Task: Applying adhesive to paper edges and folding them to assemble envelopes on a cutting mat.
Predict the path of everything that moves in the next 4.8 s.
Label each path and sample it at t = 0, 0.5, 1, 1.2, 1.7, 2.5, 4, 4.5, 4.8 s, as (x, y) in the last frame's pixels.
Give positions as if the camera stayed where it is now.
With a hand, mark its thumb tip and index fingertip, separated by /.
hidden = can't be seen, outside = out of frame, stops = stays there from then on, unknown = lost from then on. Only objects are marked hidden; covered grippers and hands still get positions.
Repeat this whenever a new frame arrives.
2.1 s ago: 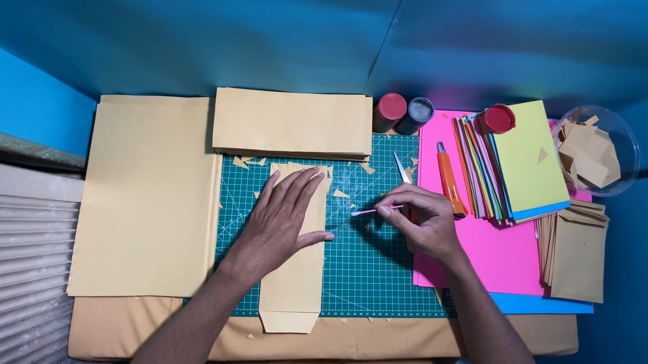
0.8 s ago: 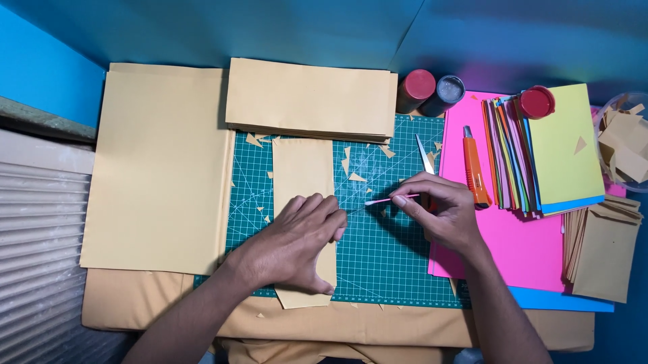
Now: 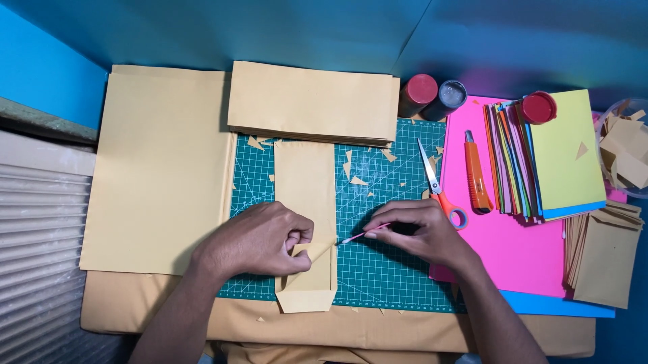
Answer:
pink cotton swab: (364, 234) (357, 228) (355, 238) (355, 239) (354, 240) (356, 243) (354, 254) (353, 262) (353, 256)
right hand: (369, 232)/(363, 229) (355, 230)/(351, 226) (353, 238)/(351, 237) (353, 242)/(350, 240) (351, 242)/(349, 241) (354, 244)/(351, 242) (355, 251)/(360, 258) (351, 260)/(354, 267) (354, 255)/(350, 256)

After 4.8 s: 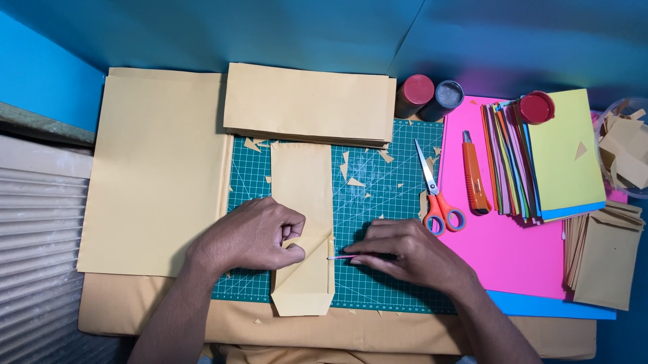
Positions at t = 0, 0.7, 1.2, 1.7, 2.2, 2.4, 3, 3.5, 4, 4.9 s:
pink cotton swab: (350, 257) (350, 271) (350, 271) (350, 273) (353, 278) (350, 284) (349, 285) (349, 279) (350, 286) (370, 254)
left hand: (291, 248)/(280, 251) (291, 247)/(281, 251) (290, 249)/(274, 243) (290, 250)/(275, 244) (291, 250)/(275, 244) (290, 250)/(275, 244) (290, 250)/(274, 243) (291, 249)/(273, 243) (291, 249)/(274, 243) (310, 232)/(297, 243)
right hand: (351, 256)/(347, 257) (347, 271)/(354, 276) (348, 271)/(355, 276) (346, 275)/(352, 275) (347, 275)/(354, 280) (346, 282)/(352, 286) (347, 284)/(354, 289) (345, 278)/(352, 283) (349, 281)/(354, 290) (363, 256)/(364, 256)

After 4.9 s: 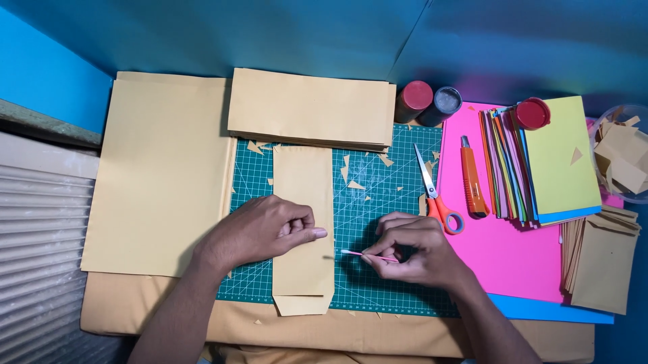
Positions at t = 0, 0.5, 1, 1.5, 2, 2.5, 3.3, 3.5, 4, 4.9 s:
long tan paper envelope: (304, 231) (303, 231) (302, 232) (303, 232) (294, 231) stops
pink cotton swab: (370, 256) (375, 248) (383, 236) (483, 114) (456, 110) stops
left hand: (311, 233)/(298, 244) (340, 247)/(309, 232) (347, 302)/(310, 221) (321, 221)/(308, 232) (326, 226)/(300, 218) (318, 228)/(300, 218) (297, 184)/(287, 193) (306, 194)/(281, 186) (310, 201)/(282, 189) (311, 200)/(281, 191)
right hand: (362, 257)/(364, 257) (371, 247)/(369, 247) (373, 240)/(378, 234) (487, 114)/(484, 114) (449, 124)/(457, 107) (330, 245)/(357, 227) (344, 229)/(336, 223) (318, 268)/(320, 225) (321, 302)/(312, 262) (315, 316)/(305, 260)

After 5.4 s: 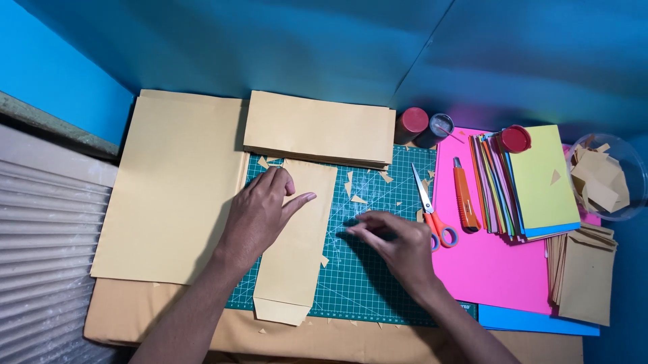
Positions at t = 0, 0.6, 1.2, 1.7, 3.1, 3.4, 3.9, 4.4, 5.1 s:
long tan paper envelope: (296, 242) (302, 245) (314, 238) (328, 206) (360, 224) (363, 245) (349, 246) (356, 259) (368, 267)
left hand: (311, 199)/(287, 196) (313, 190)/(284, 175) (324, 192)/(285, 158) (328, 199)/(302, 159) (329, 244)/(338, 211) (345, 200)/(341, 167) (346, 188)/(344, 163) (344, 190)/(345, 184) (350, 197)/(353, 193)
right hand: (356, 230)/(354, 216) (341, 220)/(344, 193) (350, 207)/(363, 178) (350, 209)/(344, 209) (416, 175)/(421, 165) (384, 183)/(395, 171) (376, 190)/(379, 176) (372, 197)/(369, 178) (361, 195)/(358, 193)

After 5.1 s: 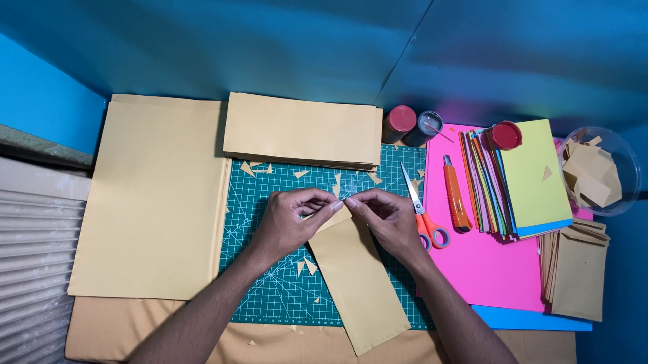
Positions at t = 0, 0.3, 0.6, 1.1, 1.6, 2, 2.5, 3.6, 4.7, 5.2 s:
long tan paper envelope: (356, 275) (355, 275) (356, 276) (357, 273) (355, 273) (356, 274) (357, 275) (347, 259) (346, 262) (345, 268)
left hand: (335, 203)/(339, 198) (336, 204)/(339, 200) (335, 203)/(338, 199) (335, 202)/(338, 198) (335, 203)/(339, 198) (335, 203)/(339, 198) (336, 203)/(339, 198) (323, 191)/(319, 189) (323, 191)/(317, 192) (334, 198)/(331, 194)
right hand: (348, 199)/(345, 197) (348, 200)/(343, 198) (349, 199)/(344, 197) (348, 197)/(344, 196) (348, 197)/(344, 196) (348, 197)/(343, 197) (349, 198)/(345, 197) (369, 186)/(362, 185) (368, 186)/(362, 185) (360, 191)/(354, 190)

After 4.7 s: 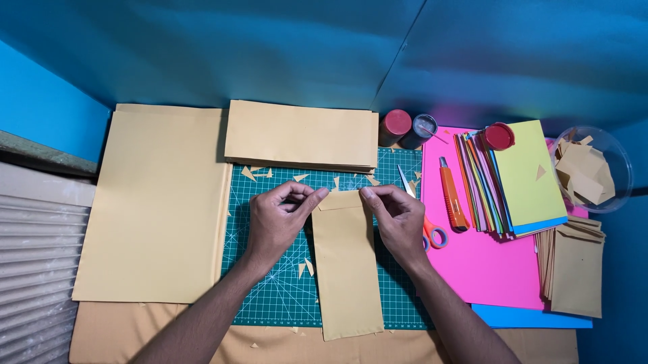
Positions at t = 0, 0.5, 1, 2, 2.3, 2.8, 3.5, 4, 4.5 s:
long tan paper envelope: (346, 264) (345, 269) (351, 273) (346, 270) (344, 257) (345, 205) (342, 161) (318, 156) (306, 138)
left hand: (322, 194)/(316, 196) (333, 201)/(330, 198) (330, 202)/(326, 198) (335, 209)/(332, 200) (332, 209)/(328, 196) (324, 214)/(322, 189) (272, 172)/(265, 160) (252, 165)/(257, 165) (263, 165)/(247, 155)
right hand: (366, 190)/(360, 189) (358, 194)/(352, 193) (358, 196)/(352, 197) (363, 196)/(357, 197) (378, 187)/(372, 189) (411, 183)/(418, 173) (412, 174)/(414, 161) (388, 182)/(396, 164) (373, 180)/(373, 164)

